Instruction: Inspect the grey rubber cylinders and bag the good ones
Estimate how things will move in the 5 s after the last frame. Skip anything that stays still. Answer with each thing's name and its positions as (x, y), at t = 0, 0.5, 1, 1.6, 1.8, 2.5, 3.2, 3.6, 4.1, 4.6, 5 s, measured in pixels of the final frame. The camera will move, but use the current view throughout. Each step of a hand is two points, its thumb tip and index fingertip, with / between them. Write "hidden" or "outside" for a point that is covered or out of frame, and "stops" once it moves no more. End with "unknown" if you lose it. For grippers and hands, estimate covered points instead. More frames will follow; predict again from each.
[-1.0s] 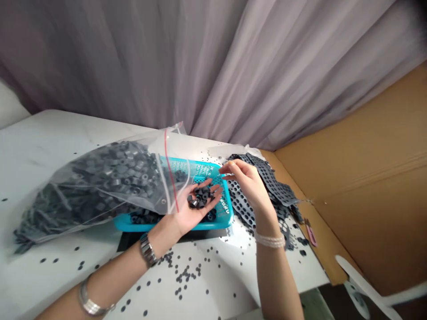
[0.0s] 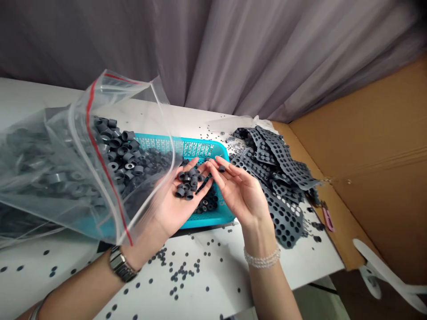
grey rubber cylinder: (222, 169) (223, 176) (222, 170) (225, 177) hidden hidden hidden hidden hidden hidden hidden
grey rubber cylinder: hidden hidden hidden hidden hidden (205, 173) (222, 167) (229, 191) hidden hidden hidden
grey rubber cylinder: hidden hidden hidden hidden hidden hidden hidden hidden (200, 175) (204, 175) (221, 174)
right hand: (229, 165)/(222, 159) (231, 176)/(220, 154) (225, 165)/(217, 159) (236, 162)/(231, 165) (221, 167)/(217, 169) (206, 178)/(206, 170) (227, 168)/(221, 169) (221, 167)/(220, 179) (199, 183)/(203, 180) (210, 172)/(209, 173) (229, 169)/(214, 168)

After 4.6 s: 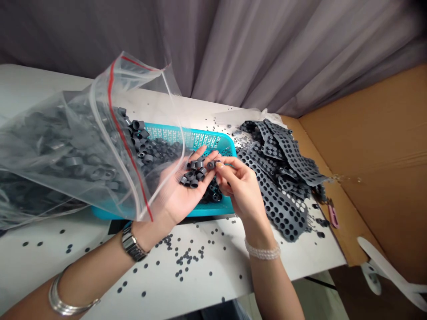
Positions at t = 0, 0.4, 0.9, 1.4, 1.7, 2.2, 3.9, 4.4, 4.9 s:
grey rubber cylinder: (211, 165) (228, 165) hidden hidden hidden hidden hidden hidden hidden
grey rubber cylinder: hidden hidden (211, 168) (229, 163) (233, 164) (234, 176) hidden hidden hidden
right hand: (218, 163)/(216, 164) (237, 161)/(221, 159) (216, 163)/(216, 164) (232, 161)/(234, 166) (235, 163)/(236, 165) (240, 166)/(236, 169) (223, 81)/(184, 74) (228, 142)/(219, 139) (208, 169)/(206, 165)

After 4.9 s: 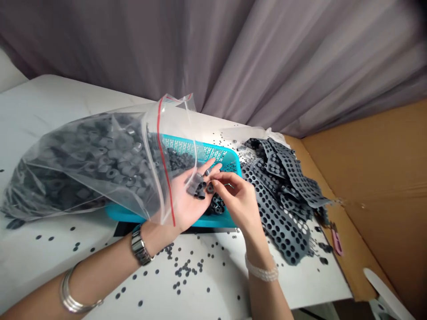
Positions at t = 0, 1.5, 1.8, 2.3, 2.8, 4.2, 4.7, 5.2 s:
grey rubber cylinder: hidden hidden (223, 180) (239, 183) hidden hidden hidden hidden
grey rubber cylinder: hidden hidden hidden hidden hidden (221, 184) (225, 181) (230, 179)
left hand: (203, 167)/(212, 158) (201, 166)/(211, 157) (200, 166)/(211, 157) (204, 168)/(216, 160) (200, 166)/(212, 158) (213, 175)/(221, 170) (211, 172)/(225, 166) (214, 173)/(225, 168)
right hand: (215, 181)/(213, 178) (211, 185)/(212, 185) (227, 177)/(224, 177) (241, 172)/(243, 186) (214, 209)/(210, 209) (219, 186)/(220, 182) (223, 184)/(222, 178) (230, 181)/(230, 182)

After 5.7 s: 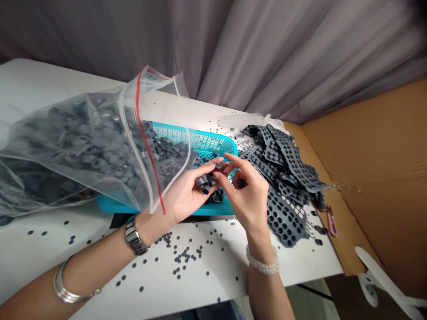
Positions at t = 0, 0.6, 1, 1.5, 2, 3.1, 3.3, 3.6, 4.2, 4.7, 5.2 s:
handful of grey rubber cylinders: (205, 181) (205, 182) (204, 182) (202, 180) (203, 180) (198, 176) (198, 176) (199, 175) (200, 176) (202, 182) (204, 181)
grey rubber cylinder: (219, 165) (218, 169) (219, 174) (217, 170) (220, 169) hidden hidden hidden hidden hidden hidden
left hand: (216, 166)/(220, 158) (216, 168)/(219, 152) (217, 168)/(220, 154) (215, 167)/(216, 149) (215, 166)/(215, 149) (204, 157)/(215, 150) (203, 158)/(215, 150) (202, 159)/(214, 151) (203, 159)/(216, 152) (214, 167)/(222, 154) (214, 169)/(221, 152)
right hand: (222, 172)/(223, 157) (224, 170)/(222, 164) (222, 173)/(221, 171) (224, 175)/(224, 172) (226, 172)/(226, 173) (211, 180)/(212, 175) (219, 174)/(217, 169) (219, 176)/(214, 166) (229, 168)/(229, 164) (213, 176)/(215, 172) (221, 175)/(229, 174)

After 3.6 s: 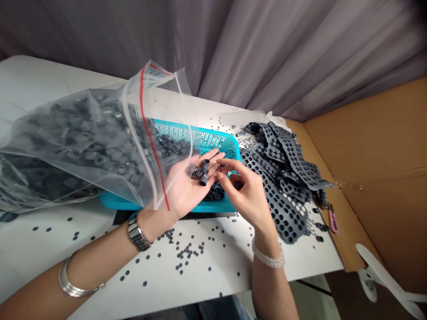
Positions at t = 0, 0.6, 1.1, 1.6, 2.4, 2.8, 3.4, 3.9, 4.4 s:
grey rubber cylinder: hidden hidden (215, 169) (222, 169) (219, 170) (224, 166) hidden hidden hidden
left hand: (203, 156)/(215, 148) (204, 156)/(218, 149) (215, 164)/(224, 151) (216, 166)/(222, 150) (213, 160)/(223, 148) (210, 159)/(224, 157) (211, 158)/(224, 154) (204, 154)/(219, 150) (198, 152)/(212, 143)
right hand: (220, 174)/(216, 163) (231, 165)/(231, 161) (214, 173)/(217, 169) (223, 172)/(231, 171) (223, 165)/(223, 162) (236, 164)/(230, 161) (229, 167)/(227, 163) (224, 168)/(220, 175) (211, 180)/(210, 173)

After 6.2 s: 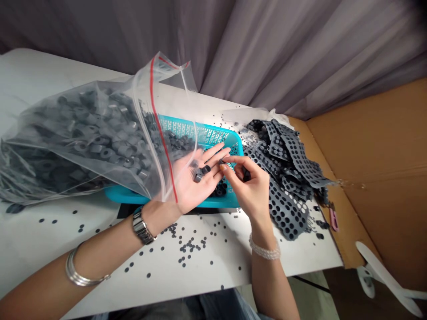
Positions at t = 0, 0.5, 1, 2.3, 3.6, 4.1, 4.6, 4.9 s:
grey rubber cylinder: (222, 163) (221, 165) (250, 170) hidden hidden hidden hidden hidden
left hand: (207, 148)/(223, 143) (205, 149)/(223, 143) (205, 150)/(222, 144) (203, 152)/(212, 141) (203, 151)/(216, 144) (211, 157)/(215, 141) (215, 157)/(220, 145) (217, 159)/(221, 147)
right hand: (224, 166)/(222, 163) (233, 167)/(230, 160) (257, 154)/(244, 171) (260, 115)/(230, 105) (233, 153)/(227, 147) (210, 168)/(206, 163) (216, 167)/(213, 166) (219, 165)/(218, 169)

